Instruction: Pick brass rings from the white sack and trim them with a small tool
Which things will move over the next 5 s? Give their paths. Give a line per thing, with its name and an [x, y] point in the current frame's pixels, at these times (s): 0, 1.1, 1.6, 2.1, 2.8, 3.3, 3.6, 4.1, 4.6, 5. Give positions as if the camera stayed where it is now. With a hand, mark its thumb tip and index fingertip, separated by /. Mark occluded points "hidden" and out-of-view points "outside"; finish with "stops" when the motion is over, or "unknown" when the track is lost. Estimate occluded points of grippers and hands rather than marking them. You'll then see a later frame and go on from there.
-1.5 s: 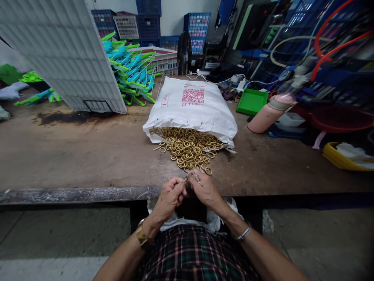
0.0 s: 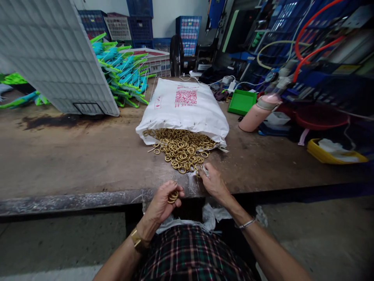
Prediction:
small trimming knife: [205, 171] [185, 178] [187, 180] [180, 187] [200, 171] [202, 165] [199, 172] [190, 177] stops
brass ring: [198, 173] [177, 183] [177, 182] [173, 185] [182, 190] [175, 190] hidden hidden hidden hidden
brass ring: hidden hidden hidden hidden hidden hidden [190, 174] [179, 185] stops
small bunch of brass rings: [173, 197] hidden hidden hidden hidden [170, 201] [169, 197] [167, 190] hidden hidden
left hand: [178, 183]/[177, 188] [179, 183]/[179, 189] [176, 182]/[176, 188] [177, 183]/[176, 185] [181, 190]/[180, 195] [177, 187]/[177, 189] [174, 184]/[173, 188] [179, 185]/[180, 183] [178, 182]/[177, 187] [179, 183]/[180, 190]
right hand: [200, 170]/[200, 172] [179, 179]/[181, 186] [182, 179]/[183, 186] [184, 188]/[180, 186] [202, 172]/[200, 170] [200, 166]/[202, 164] [193, 171]/[193, 174] [181, 181]/[182, 183] [178, 180]/[182, 187] [180, 179]/[183, 186]

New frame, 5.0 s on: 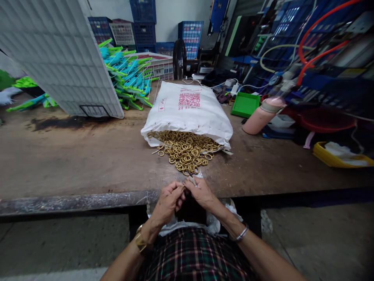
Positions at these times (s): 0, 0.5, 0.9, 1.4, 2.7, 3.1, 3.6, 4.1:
small trimming knife: [193, 181] [184, 188] [188, 183] [206, 168] [209, 168] [210, 166] [196, 178] [189, 185]
brass ring: hidden hidden hidden hidden hidden [204, 164] [187, 179] [181, 183]
small bunch of brass rings: hidden hidden hidden [175, 203] [173, 201] [174, 200] [170, 190] [169, 191]
left hand: [185, 185]/[185, 192] [180, 184]/[180, 190] [183, 189]/[182, 197] [180, 187]/[183, 193] [178, 186]/[177, 191] [180, 188]/[178, 191] [181, 183]/[180, 182] [180, 183]/[180, 189]
right hand: [185, 181]/[188, 188] [187, 191]/[182, 190] [193, 188]/[188, 185] [202, 167]/[200, 163] [204, 164]/[205, 171] [203, 163]/[204, 170] [189, 177]/[186, 174] [184, 184]/[178, 184]

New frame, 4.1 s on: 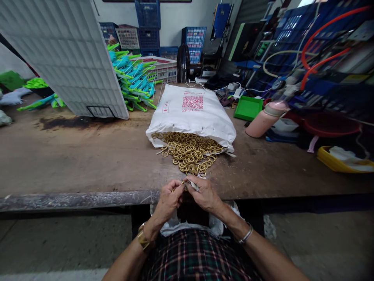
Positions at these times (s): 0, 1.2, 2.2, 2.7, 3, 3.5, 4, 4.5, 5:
right hand: [188, 185]/[182, 184] [188, 181]/[189, 190] [185, 181]/[190, 189] [188, 180]/[189, 189] [187, 181]/[189, 190] [187, 180]/[189, 189] [189, 179]/[190, 188] [192, 191]/[187, 191] [193, 191]/[188, 190]

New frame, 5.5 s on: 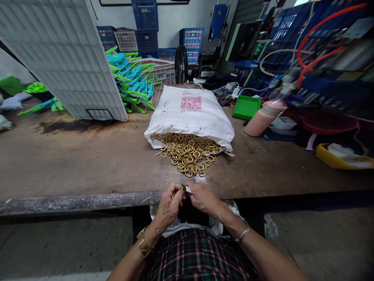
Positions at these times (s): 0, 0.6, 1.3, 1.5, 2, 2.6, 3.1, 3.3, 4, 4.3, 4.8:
small trimming knife: [188, 189] [214, 162] [215, 156] [217, 160] [191, 182] [190, 181] [190, 180] [190, 179] [187, 180] [187, 178] [187, 177]
brass ring: hidden hidden hidden [213, 160] [184, 181] [181, 184] [182, 185] [182, 184] [179, 184] stops
small bunch of brass rings: hidden [173, 203] [174, 198] [175, 198] [173, 189] [174, 192] [172, 190] [171, 190] [168, 191] [166, 191] [164, 192]
left hand: [184, 189]/[182, 194] [177, 187]/[181, 192] [178, 185]/[179, 189] [180, 183]/[179, 189] [182, 182]/[184, 186] [184, 187]/[186, 192] [184, 184]/[184, 191] [183, 183]/[183, 190] [180, 185]/[180, 191] [179, 184]/[179, 191] [176, 185]/[176, 192]
right hand: [190, 192]/[186, 191] [211, 161]/[209, 163] [215, 158]/[217, 157] [212, 160]/[212, 161] [191, 183]/[187, 182] [182, 181]/[186, 189] [183, 180]/[187, 188] [184, 179]/[187, 187] [180, 180]/[185, 187] [179, 178]/[183, 186] [178, 176]/[180, 185]

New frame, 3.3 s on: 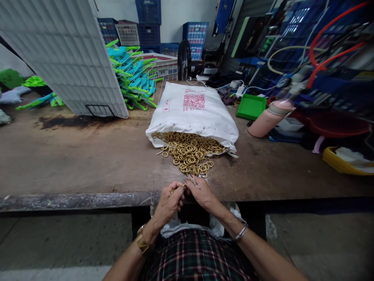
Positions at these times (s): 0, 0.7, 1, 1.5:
small bunch of brass rings: [172, 191] [169, 192] [168, 192] [165, 194]

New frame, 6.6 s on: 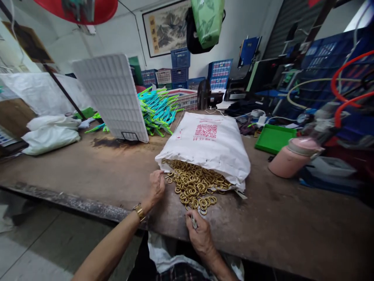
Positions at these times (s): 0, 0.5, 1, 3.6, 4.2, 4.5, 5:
small trimming knife: [193, 221] [193, 221] [192, 221] [192, 223] [190, 221] [194, 220] [220, 219]
left hand: [163, 176]/[165, 172] [172, 181]/[173, 177] [167, 190]/[170, 189] [182, 170]/[182, 170] [183, 185]/[188, 187] [171, 181]/[177, 180] [161, 211]/[160, 199]
right hand: [188, 216]/[185, 218] [187, 216]/[185, 216] [187, 216]/[184, 216] [187, 218]/[184, 217] [187, 218]/[184, 216] [190, 215]/[188, 215] [216, 215]/[215, 211]

